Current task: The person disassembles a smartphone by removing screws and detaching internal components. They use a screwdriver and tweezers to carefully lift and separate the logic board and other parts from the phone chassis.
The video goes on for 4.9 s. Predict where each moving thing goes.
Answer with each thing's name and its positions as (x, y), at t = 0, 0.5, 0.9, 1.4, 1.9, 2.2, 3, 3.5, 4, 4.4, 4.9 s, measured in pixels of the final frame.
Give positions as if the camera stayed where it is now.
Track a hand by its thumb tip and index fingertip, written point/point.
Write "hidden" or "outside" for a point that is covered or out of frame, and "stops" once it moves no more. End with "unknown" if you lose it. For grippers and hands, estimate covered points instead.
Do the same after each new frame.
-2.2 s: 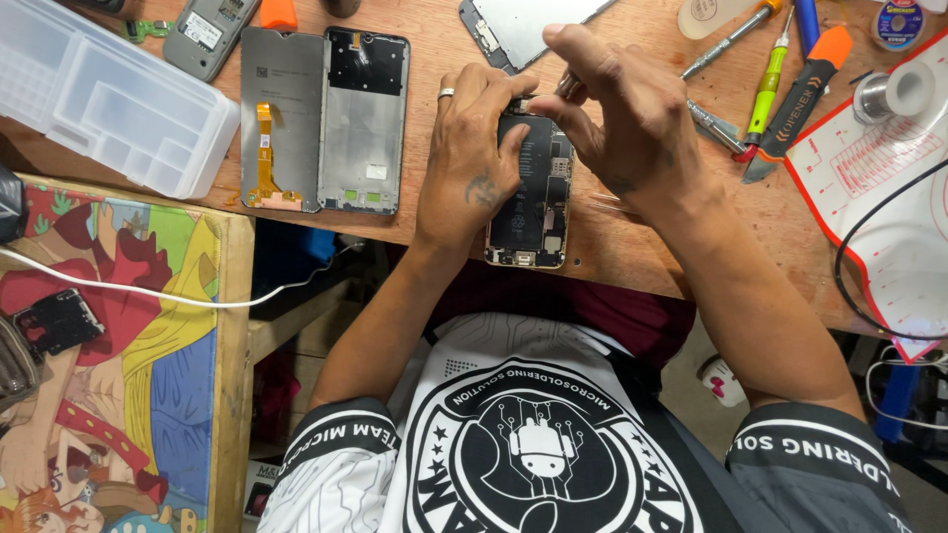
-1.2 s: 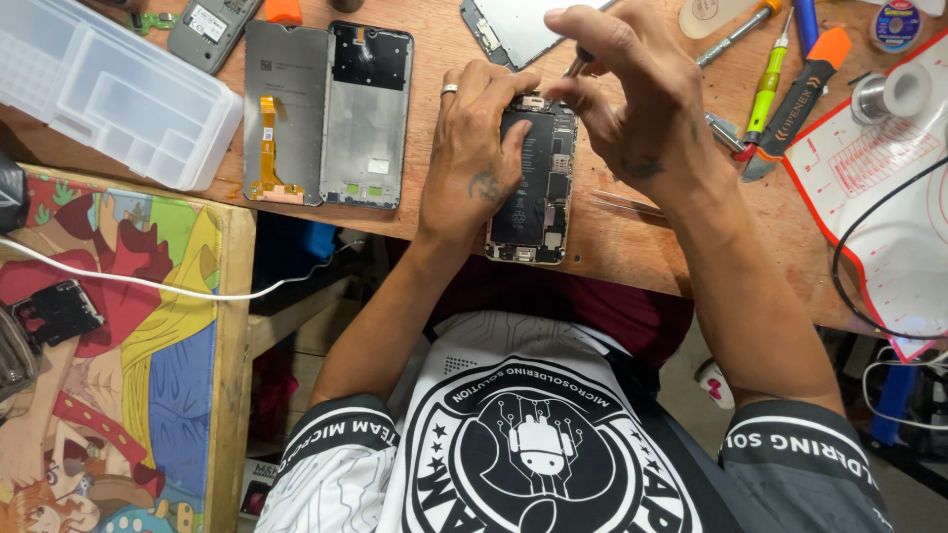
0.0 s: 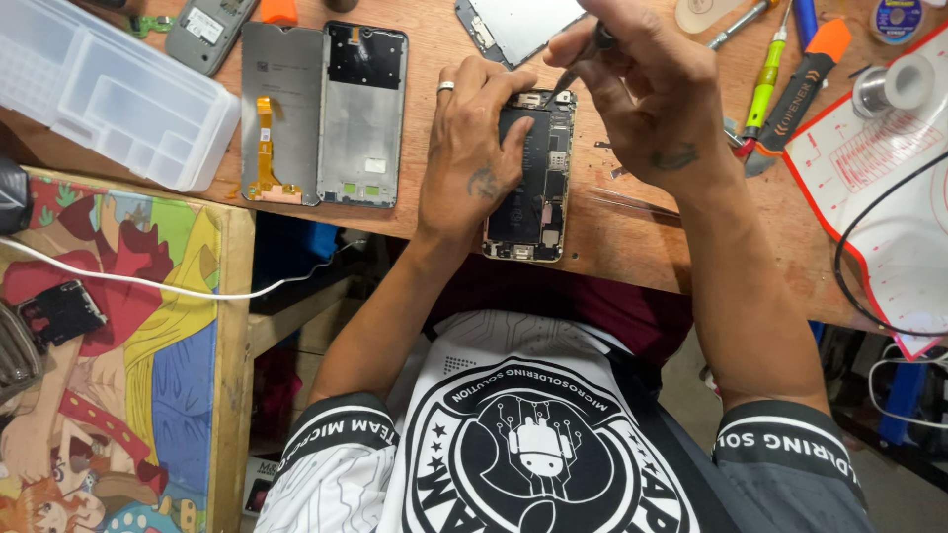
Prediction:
dark gray precision screwdriver: (585, 56) (609, 45) (653, 40) (659, 32) (560, 50) (550, 45) (529, 55) (517, 61) (529, 55) (540, 45) (528, 39)
left hand: (524, 122)/(526, 79) (536, 122)/(531, 84) (582, 112)/(571, 111) (566, 102)/(574, 84) (533, 145)/(496, 79) (533, 144)/(498, 75) (538, 140)/(498, 80) (550, 141)/(500, 81) (540, 147)/(498, 83) (529, 143)/(502, 80) (527, 143)/(499, 81)
right hand: (547, 75)/(566, 0) (591, 53)/(611, 7) (648, 33)/(677, 6) (653, 26)/(681, 5) (534, 70)/(553, 11) (522, 66)/(539, 6) (499, 64)/(515, 3) (517, 77)/(499, 28) (520, 63)/(510, 26) (530, 52)/(530, 6) (521, 60)/(513, 19)

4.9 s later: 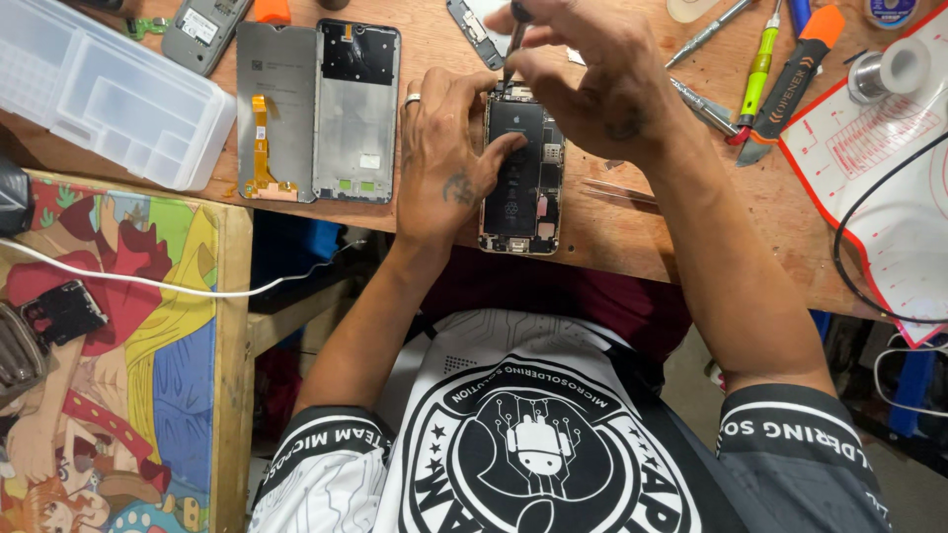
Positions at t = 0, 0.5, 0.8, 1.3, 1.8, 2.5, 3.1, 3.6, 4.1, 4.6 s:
dark gray precision screwdriver: (517, 37) (514, 47) (517, 45) (525, 39) (572, 43) (662, 80) (645, 104) stops
metal tweezers: (630, 195) (630, 195) (630, 195) (630, 195) (630, 195) (630, 195) (630, 195) (642, 175) (612, 125) (585, 119)
left hand: (522, 141)/(493, 80) (524, 141)/(495, 79) (521, 141)/(493, 76) (521, 144)/(493, 81) (538, 102)/(524, 100) (568, 132)/(550, 78) (569, 162)/(540, 92) stops
right hand: (511, 59)/(502, 18) (513, 44)/(506, 22) (510, 57)/(504, 12) (519, 48)/outside (564, 34)/(578, 14) (650, 69)/(665, 34) (660, 97)/(665, 66) (662, 202)/(681, 178) (620, 171)/(621, 152) (594, 157)/(598, 149)

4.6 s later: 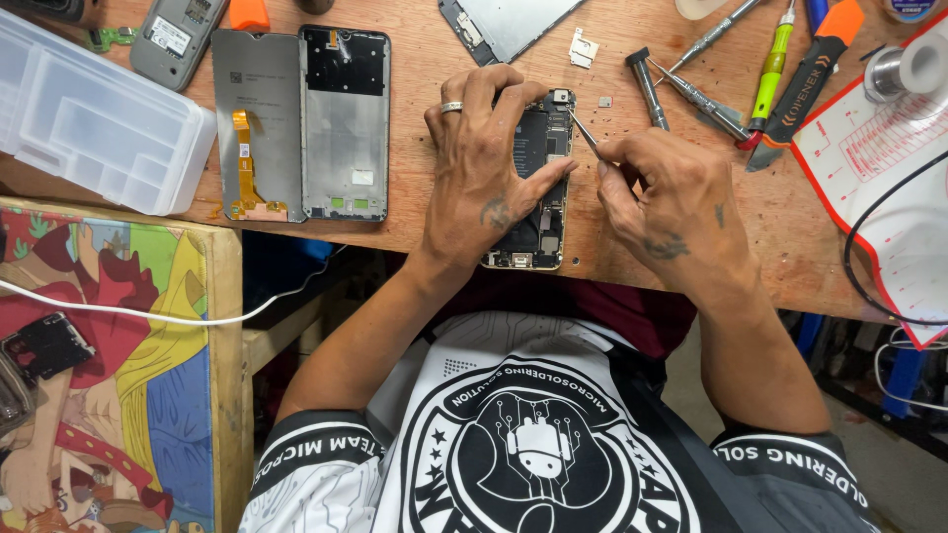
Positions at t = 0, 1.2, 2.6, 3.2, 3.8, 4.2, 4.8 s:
metal tweezers: (607, 163) (615, 164) (611, 162) (624, 151) (609, 155) (611, 158) (631, 203)
left hand: (575, 170)/(542, 93) (579, 170)/(544, 92) (579, 171)/(542, 95) (578, 172)/(542, 93) (579, 169)/(537, 93) (579, 168)/(538, 92) (533, 131)/(536, 94)
right hand: (602, 167)/(606, 159) (603, 166)/(613, 158) (602, 168)/(604, 150) (615, 157)/(610, 138) (604, 163)/(605, 143) (600, 166)/(604, 145) (626, 209)/(628, 198)

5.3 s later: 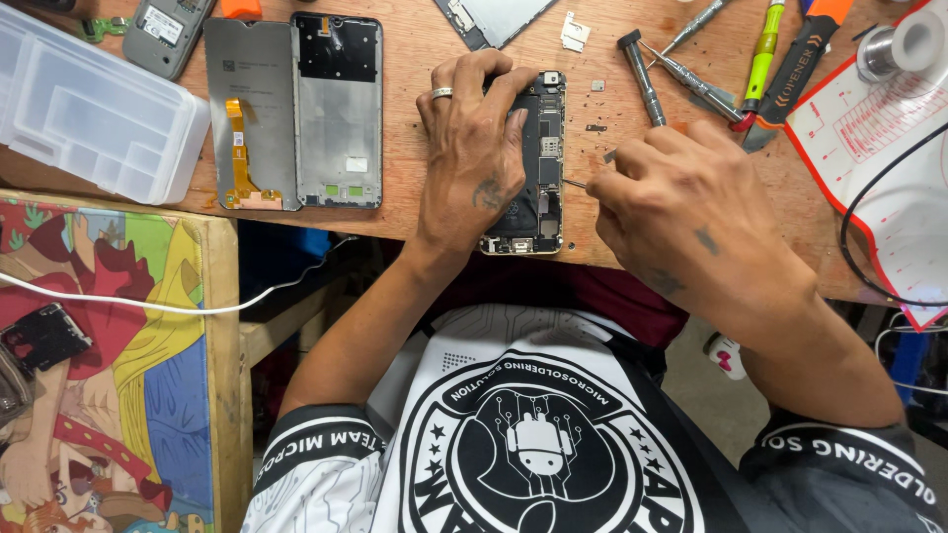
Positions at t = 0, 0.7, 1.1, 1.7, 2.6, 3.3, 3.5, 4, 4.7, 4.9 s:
metal tweezers: (600, 188) (621, 189) (612, 200) (612, 193) (602, 213) (634, 201) (619, 201) (616, 196) (580, 83) (579, 84)
left hand: (523, 118)/(532, 77) (522, 118)/(527, 75) (558, 143)/(532, 80) (561, 144)/(539, 88) (562, 142)/(545, 103) (507, 116)/(520, 60) (503, 118)/(507, 54) (487, 125)/(489, 44) (507, 122)/(495, 44) (508, 123)/(493, 44)
right hand: (602, 202)/(615, 199) (625, 203)/(633, 187) (601, 211)/(608, 204) (618, 200)/(615, 191) (593, 218)/(602, 210) (630, 207)/(636, 201) (623, 209)/(631, 213) (613, 198)/(624, 201) (596, 89)/(586, 89) (596, 90)/(586, 90)

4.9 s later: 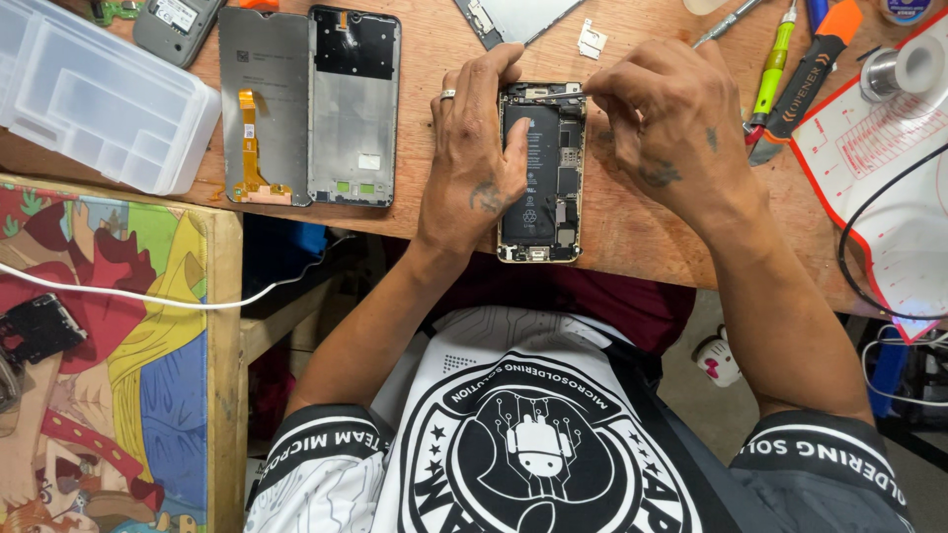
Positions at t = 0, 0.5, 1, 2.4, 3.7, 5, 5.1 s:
left hand: (525, 128)/(517, 51) (523, 128)/(518, 52) (524, 126)/(521, 56) (536, 126)/(523, 101) (539, 124)/(524, 98) stops

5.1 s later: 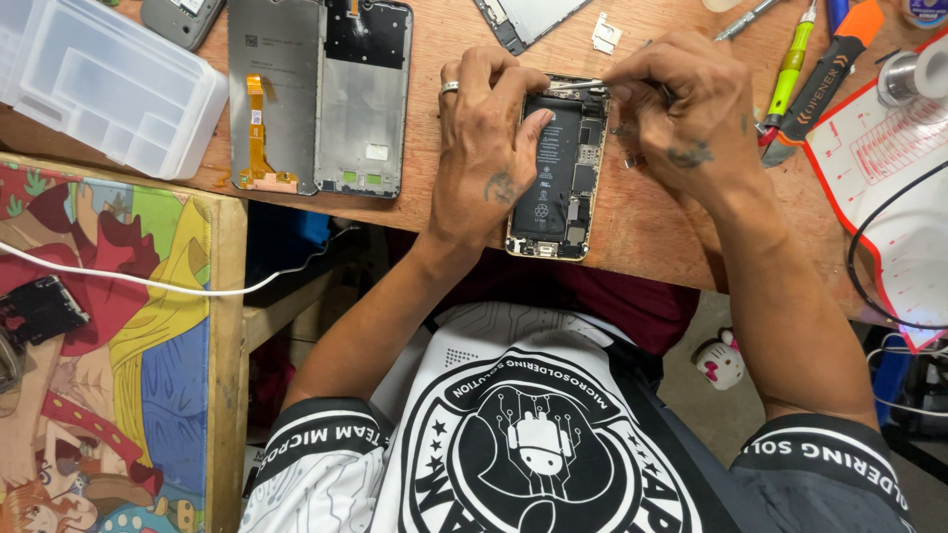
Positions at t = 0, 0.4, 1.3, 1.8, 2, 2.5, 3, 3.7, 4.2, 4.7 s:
metal tweezers: (613, 83) (664, 83) (692, 124) (667, 131) (675, 138) (670, 176) (633, 181) (652, 183) stops
left hand: (549, 116)/(540, 89) (546, 114)/(547, 99) (551, 117)/(545, 104) (559, 121)/(543, 100) (557, 119)/(543, 101) (552, 117)/(542, 104) (552, 117)/(542, 103) (549, 114)/(540, 98) (563, 152)/(542, 90) (569, 180)/(547, 89)
right hand: (636, 86)/(619, 88) (668, 92)/(664, 92) (698, 139)/(700, 127) (623, 197)/(631, 177) (687, 153)/(709, 121) (711, 185)/(690, 176) (668, 202)/(633, 175) (660, 184)/(654, 173) stops

